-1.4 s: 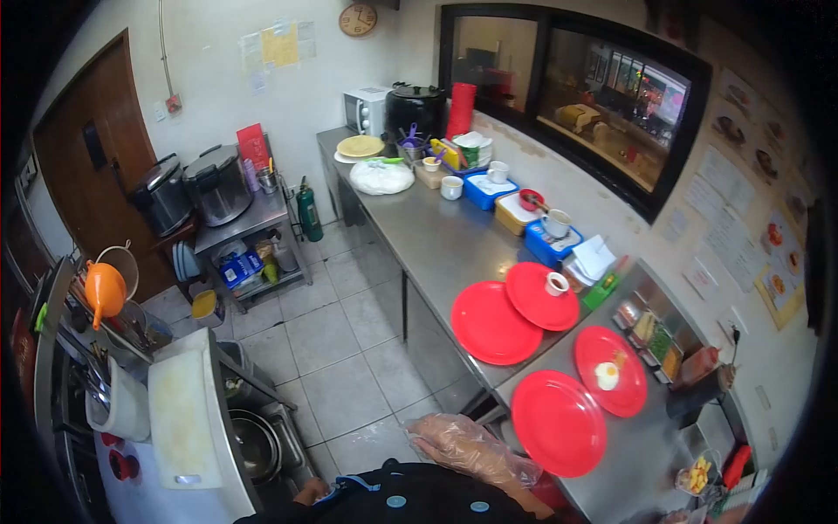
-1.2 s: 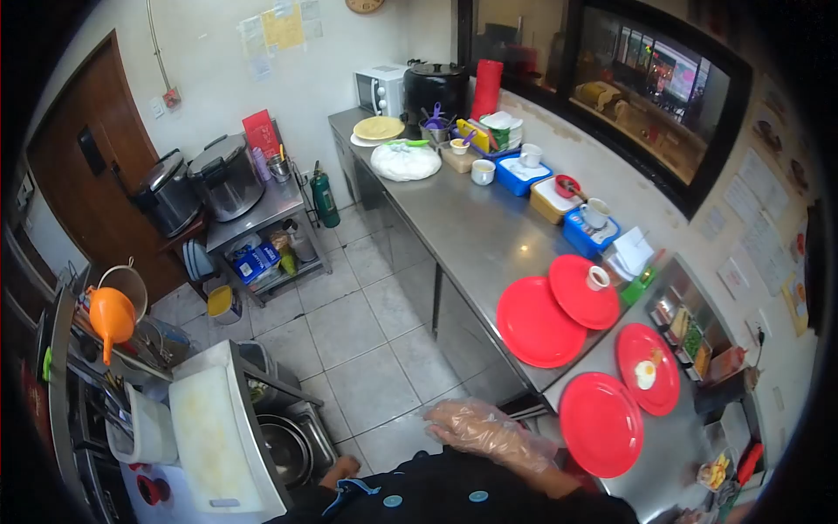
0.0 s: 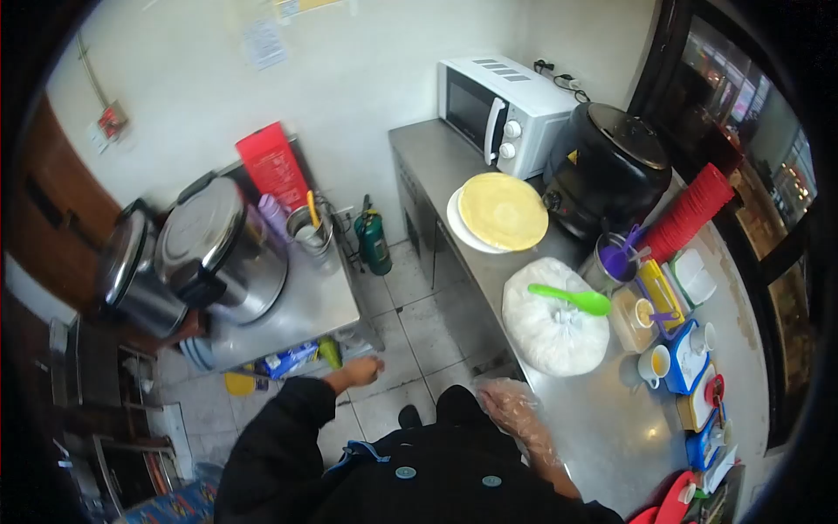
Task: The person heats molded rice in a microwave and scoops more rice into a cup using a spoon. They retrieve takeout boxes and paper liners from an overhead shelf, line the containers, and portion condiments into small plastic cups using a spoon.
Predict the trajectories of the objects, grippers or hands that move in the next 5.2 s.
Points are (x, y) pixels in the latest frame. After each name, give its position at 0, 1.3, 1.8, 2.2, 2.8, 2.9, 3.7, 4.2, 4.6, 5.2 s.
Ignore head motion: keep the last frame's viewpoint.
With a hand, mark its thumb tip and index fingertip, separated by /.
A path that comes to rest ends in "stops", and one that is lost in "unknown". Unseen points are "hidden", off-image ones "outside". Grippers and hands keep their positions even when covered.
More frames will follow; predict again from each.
yellow plastic cup with handle: hidden hidden (490, 115) (492, 123) (488, 114) (479, 115) (627, 507) outside outside (679, 511)
white microwave door with dark window: (470, 109) (416, 116) (412, 128) (412, 130) (413, 116) (412, 122) hidden hidden (395, 100) (395, 100)
left hand: (372, 376)/(380, 371) (390, 158)/(388, 152) (368, 170)/(372, 172) (370, 174)/(375, 175) (383, 159)/(381, 157) (385, 172)/(383, 167) (508, 372)/(515, 366) (550, 426)/(552, 421) (525, 472)/(523, 468) (521, 486)/(521, 482)
right hand: (485, 397)/(483, 387) (485, 110)/(494, 110) (497, 119)/(506, 115) (495, 129)/(504, 128) (488, 121)/(488, 126) (489, 121)/(484, 127) (614, 523)/(604, 522) outside outside outside

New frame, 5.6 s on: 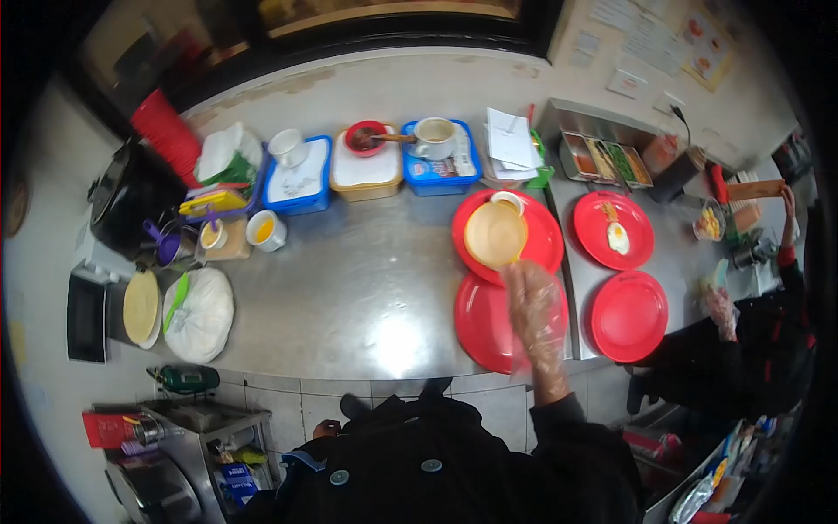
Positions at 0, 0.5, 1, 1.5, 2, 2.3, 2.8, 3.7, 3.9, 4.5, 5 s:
yellow plastic cup with handle: (496, 236) (290, 304) (249, 312) stops
green plastic rice spoon: (177, 297) (177, 297) (178, 294) (200, 282) (174, 296) (168, 278) (171, 271) (207, 275) (227, 265) (195, 294) (244, 288)
white plastic bag of rice: (199, 314) (199, 314) (199, 314) (174, 319) (183, 319) (181, 319) (173, 318) (187, 317) stops
left hand: (339, 424)/(338, 422) (255, 429)/(250, 424) (171, 316)/(157, 303) (164, 328)/(156, 315) (168, 329)/(159, 318) (169, 328)/(162, 318) (167, 326)/(161, 313) (176, 317)/(172, 315) (172, 337)/(167, 333) (157, 315)/(161, 316) (147, 325)/(141, 313)
right hand: (513, 268)/(513, 274) (294, 324)/(300, 324) (197, 336)/(194, 316) (171, 292)/(179, 285) (164, 315)/(172, 312) (153, 305)/(165, 300) (151, 298)/(153, 301) (188, 296)/(184, 298) (199, 281)/(199, 280) (186, 319)/(185, 309) (233, 314)/(231, 301)

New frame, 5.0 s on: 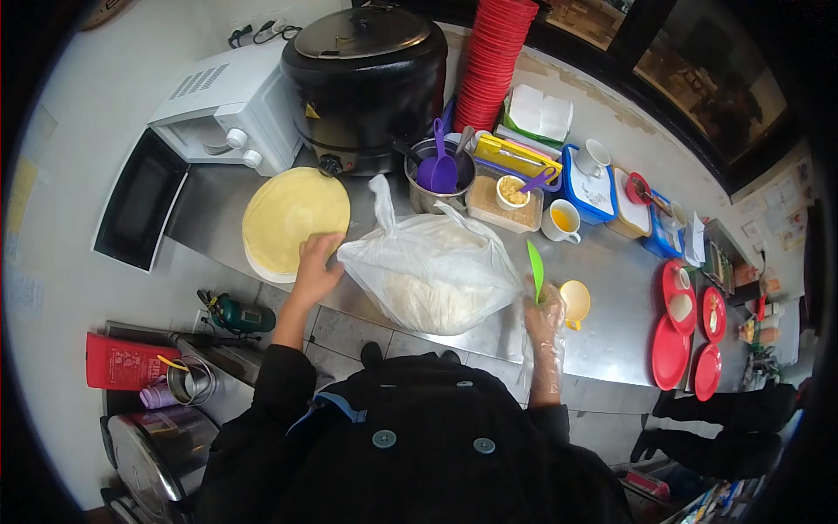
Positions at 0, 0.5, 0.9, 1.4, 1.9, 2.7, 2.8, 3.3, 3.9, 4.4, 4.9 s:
yellow plastic cup with handle: (574, 301) (574, 301) (574, 301) (574, 301) (574, 301) (574, 301) (574, 301) (571, 302) (436, 288) (392, 260) (422, 242)
green plastic rice spoon: (536, 269) (480, 305) (560, 309) (502, 258) (453, 238) (536, 247) (484, 272) (600, 279) (496, 259) (441, 245) (503, 252)
left hand: (345, 260)/(339, 237) (378, 325)/(381, 300) (350, 315)/(323, 291) (353, 265)/(361, 249) (381, 258)/(394, 248) (355, 252)/(348, 238) (404, 275)/(414, 261) (417, 241)/(432, 226) (423, 332)/(414, 280) (390, 315)/(382, 288) (422, 271)/(409, 260)
right hand: (531, 295)/(535, 280) (500, 310)/(499, 300) (541, 318)/(547, 304) (512, 280)/(528, 266) (465, 264)/(478, 245) (532, 264)/(536, 263) (488, 283)/(489, 273) (583, 296)/(591, 299) (455, 287)/(450, 282) (423, 268)/(408, 278) (524, 268)/(521, 261)

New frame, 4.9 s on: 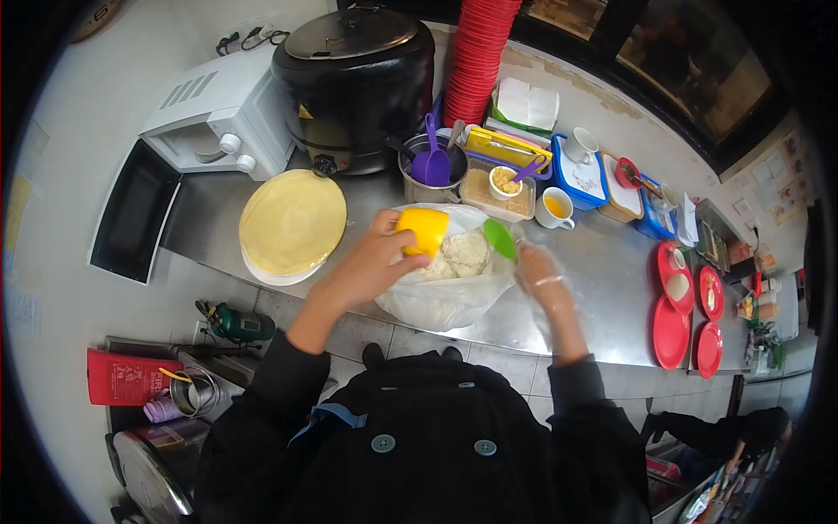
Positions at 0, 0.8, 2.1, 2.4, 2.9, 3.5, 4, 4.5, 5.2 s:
yellow plastic cup with handle: (422, 232) (448, 226) (433, 258) (422, 252) (423, 238) (427, 239) (427, 247) (428, 238) (427, 238)
green plastic rice spoon: (500, 240) (470, 257) (450, 291) (442, 258) (449, 249) (435, 253) (460, 259) (441, 259) (437, 249)
left hand: (424, 260)/(411, 250) (445, 253)/(437, 240) (431, 279)/(419, 267) (418, 259)/(405, 261) (396, 236)/(399, 244) (416, 266)/(409, 273) (395, 251)/(395, 262) (420, 265)/(406, 270) (416, 270)/(404, 275)
right hand: (521, 255)/(518, 248) (463, 269)/(469, 267) (427, 291)/(437, 299) (433, 306)/(442, 293) (462, 282)/(457, 260) (437, 276)/(429, 277) (470, 268)/(464, 282) (446, 274)/(443, 290) (442, 262)/(433, 264)

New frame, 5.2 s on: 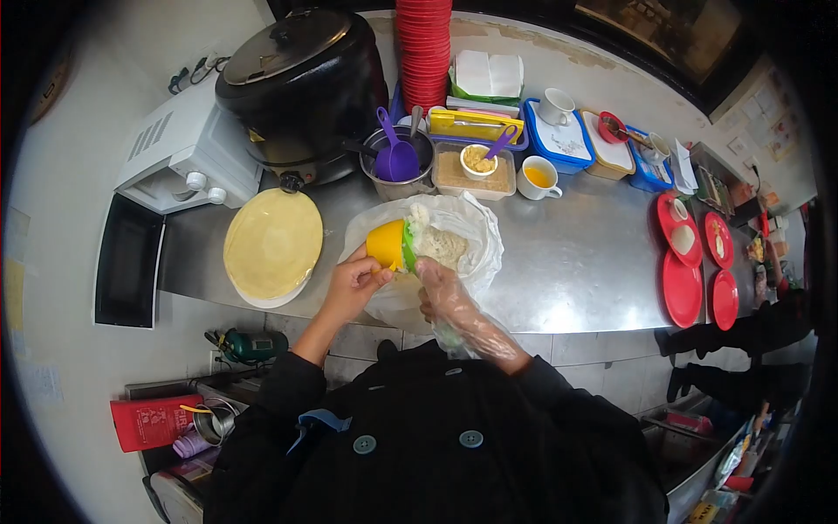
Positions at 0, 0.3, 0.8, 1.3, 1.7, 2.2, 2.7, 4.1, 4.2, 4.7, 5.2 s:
yellow plastic cup with handle: (388, 245) (384, 245) (395, 257) (391, 262) (377, 262) (385, 228) (387, 244) (176, 246) (155, 225) (176, 172) (176, 172)
green plastic rice spoon: (410, 249) (426, 240) (426, 267) (411, 256) (428, 211) (443, 262) (420, 265) (351, 213) (355, 213) (295, 215) (277, 229)
left hand: (391, 275)/(381, 282) (377, 265)/(373, 276) (397, 286)/(389, 289) (374, 271)/(376, 283) (363, 259)/(364, 276) (363, 263)/(365, 269) (403, 291)/(389, 286) (162, 260)/(173, 257) (145, 237)/(154, 233) (175, 181)/(168, 182) (119, 287)/(120, 291)
right hand: (416, 262)/(409, 265) (436, 253)/(432, 263) (438, 271)/(427, 281) (424, 284)/(418, 265) (458, 219)/(449, 205) (456, 266)/(445, 274) (430, 276)/(426, 285) (361, 247)/(363, 222) (356, 243)/(368, 222) (286, 249)/(304, 228) (274, 260)/(286, 235)

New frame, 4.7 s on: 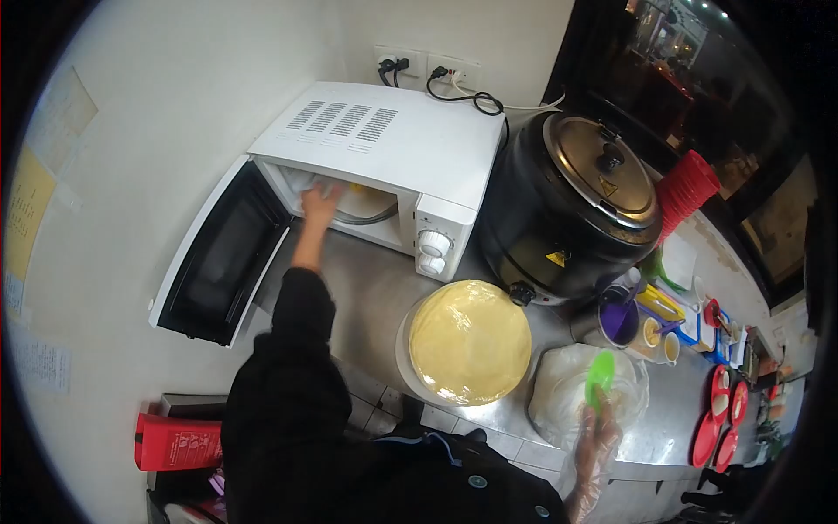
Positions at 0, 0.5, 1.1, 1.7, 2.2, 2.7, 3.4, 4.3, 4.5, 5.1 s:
green plastic rice spoon: (600, 379) (586, 388) (606, 429) (607, 426) (502, 365) (266, 491) hidden hidden hidden hidden
white microwave door with dark window: (223, 252) (261, 265) (333, 218) stops
left hand: (335, 188)/(321, 181) (240, 320)/(225, 312) (433, 268)/(409, 275) (447, 262)/(419, 257) (501, 444)/(499, 422) (275, 507)/(268, 503) (178, 377)/(141, 356) unknown
right hand: (591, 409)/(598, 390) (581, 417)/(588, 394) (597, 454)/(605, 434) (599, 452)/(607, 431) (522, 448)/(527, 400) (514, 467)/(507, 448) (586, 417)/(581, 399) outside unknown

